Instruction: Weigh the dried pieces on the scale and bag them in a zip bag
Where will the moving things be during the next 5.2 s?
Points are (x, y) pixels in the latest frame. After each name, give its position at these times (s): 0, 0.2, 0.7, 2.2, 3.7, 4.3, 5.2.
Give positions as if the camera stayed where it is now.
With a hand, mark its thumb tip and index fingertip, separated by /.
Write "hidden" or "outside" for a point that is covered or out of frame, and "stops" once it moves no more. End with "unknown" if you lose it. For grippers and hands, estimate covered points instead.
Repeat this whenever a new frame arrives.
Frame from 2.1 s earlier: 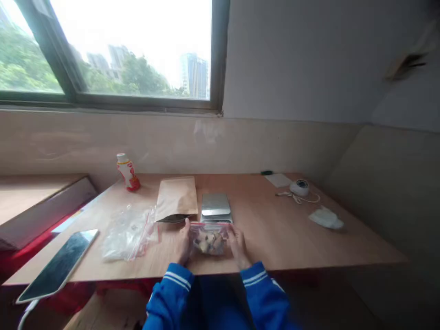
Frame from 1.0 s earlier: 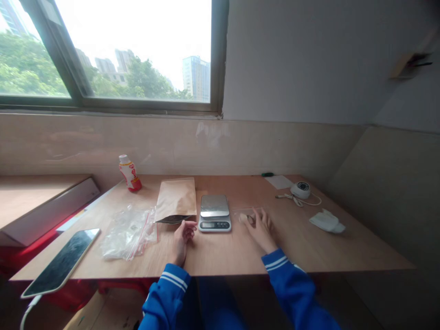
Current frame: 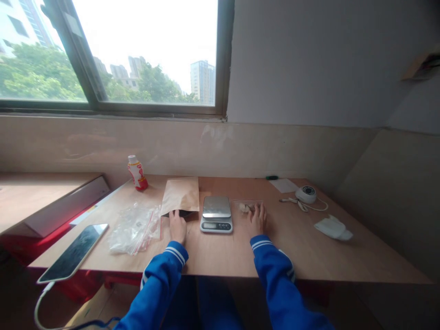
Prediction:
left hand: (179, 217)/(180, 210) (184, 213)/(181, 214) (187, 213)/(185, 217) (207, 207)/(209, 203) (218, 206)/(216, 198) (182, 227)/(184, 220) unknown

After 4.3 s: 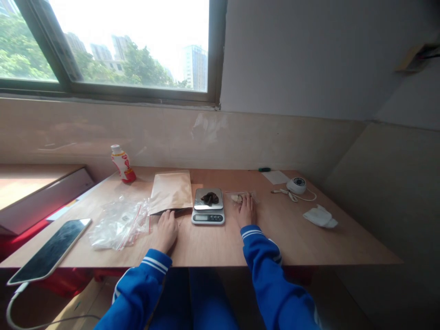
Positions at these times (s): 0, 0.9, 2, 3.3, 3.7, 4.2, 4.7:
pale round dried piece: hidden hidden (179, 214) (202, 200) stops
small dark dried piece: hidden hidden hidden hidden hidden (169, 215) (197, 214)

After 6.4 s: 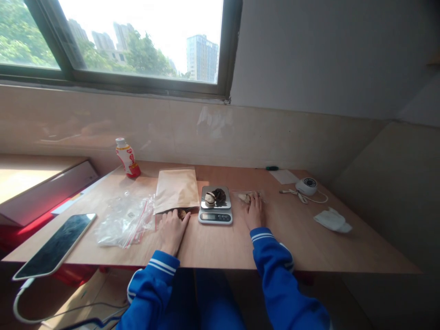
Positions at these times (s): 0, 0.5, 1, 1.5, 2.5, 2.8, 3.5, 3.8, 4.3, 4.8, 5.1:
small dark dried piece: (220, 202) (220, 202) (220, 202) (220, 202) (228, 207) (236, 203) stops
small tan dried piece: (182, 214) (179, 216) (179, 216) (186, 216) (221, 201) stops
tan dried slice: hidden hidden hidden hidden hidden hidden hidden hidden hidden (185, 213) (184, 222)
left hand: (188, 214)/(178, 216) (183, 220)/(180, 218) (180, 219)/(178, 213) (187, 221)/(185, 216) (220, 207)/(225, 197) (209, 208)/(214, 197) (176, 216)/(178, 210) (179, 209)/(179, 210) (179, 208)/(179, 210) (179, 219)/(185, 214) (168, 229)/(183, 224)
right hand: (249, 206)/(250, 195) (249, 206)/(250, 195) (247, 204)/(249, 193) (228, 212)/(223, 204) (234, 207)/(235, 206) (242, 205)/(242, 203) stops

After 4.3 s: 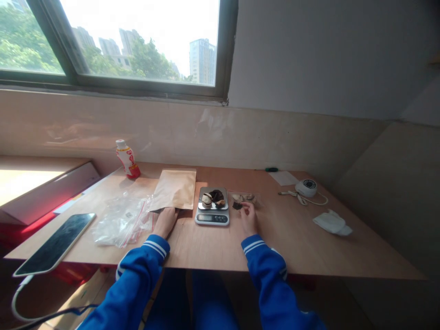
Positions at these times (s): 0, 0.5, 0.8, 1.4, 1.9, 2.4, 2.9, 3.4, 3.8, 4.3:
small dark dried piece: (237, 205) (237, 205) (237, 206) hidden hidden hidden (242, 215) stops
small tan dried piece: (220, 203) (220, 203) (220, 203) (220, 203) (224, 206) (231, 207) (238, 208) stops
tan dried slice: hidden (182, 214) (181, 222) (204, 203) (216, 206) (220, 202) stops
left hand: (177, 209)/(177, 211) (175, 220)/(182, 215) (164, 229)/(179, 224) (197, 207)/(202, 200) (212, 212)/(217, 205) (217, 204)/(222, 199) (156, 209)/(159, 203) (136, 217)/(127, 210) (129, 222)/(131, 223) (130, 220)/(132, 221)
right hand: (242, 208)/(242, 205) (242, 208)/(242, 205) (242, 209)/(242, 205) (236, 209)/(233, 200) (227, 210)/(223, 205) (236, 206)/(237, 205) (252, 208)/(250, 206) stops

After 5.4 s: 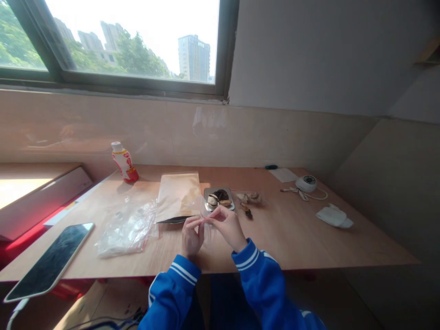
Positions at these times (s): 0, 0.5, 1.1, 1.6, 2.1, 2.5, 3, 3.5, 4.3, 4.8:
clear zip bag with red seal: (205, 229) (203, 227) (202, 228) (211, 209) (205, 223) (203, 226) (202, 225) (195, 225) stops
clump of dark dried pieces: (221, 194) (221, 194) (221, 194) (221, 194) (221, 194) (221, 194) (221, 194) (221, 194) (208, 192) (190, 214)
pale round dried piece: (212, 200) (212, 200) (212, 200) (212, 200) (212, 200) (212, 201) (207, 200) (194, 209) hidden hidden
tan dried slice: (225, 203) (224, 203) (211, 209) (205, 220) (213, 229) (211, 233) (210, 232) (206, 228) (209, 229) hidden
left hand: (202, 224)/(200, 223) (189, 223)/(190, 225) (189, 221)/(191, 224) (181, 215)/(189, 211) (207, 227)/(208, 215) (206, 227)/(203, 221) (205, 228)/(205, 219) (201, 226)/(198, 216) (203, 227)/(199, 215) (203, 229)/(200, 219)
right hand: (205, 217)/(211, 219) (228, 201)/(224, 199) (215, 208)/(214, 201) (218, 218)/(217, 219) (223, 204)/(217, 199) (212, 208)/(210, 198) (213, 198)/(208, 194) (219, 199)/(217, 189) (213, 189)/(207, 188) (194, 208)/(192, 212)

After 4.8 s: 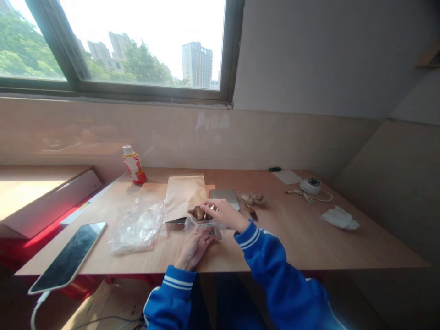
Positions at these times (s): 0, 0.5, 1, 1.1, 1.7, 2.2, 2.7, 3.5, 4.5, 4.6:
clear zip bag with red seal: (204, 226) (202, 226) (207, 227) (208, 228) (214, 229) (209, 233) (217, 229) (220, 229) (227, 241) (229, 245)
clump of dark dried pieces: (198, 214) (198, 215) (203, 214) (203, 217) (211, 220) hidden hidden hidden hidden hidden
left hand: (211, 228)/(207, 219) (209, 227)/(205, 215) (200, 221)/(204, 212) (201, 221)/(203, 210) (205, 223)/(208, 212) (204, 224)/(208, 216) (207, 225)/(208, 218) (202, 223)/(205, 218) (205, 228)/(208, 232) (206, 228)/(208, 236)
right hand: (202, 207)/(200, 211) (204, 211)/(203, 215) (214, 208)/(208, 208) (218, 209)/(212, 210) (235, 216)/(230, 213) (210, 234)/(209, 231) (217, 220)/(214, 222) (230, 231)/(234, 212) (248, 231)/(241, 234) (250, 232)/(243, 238)

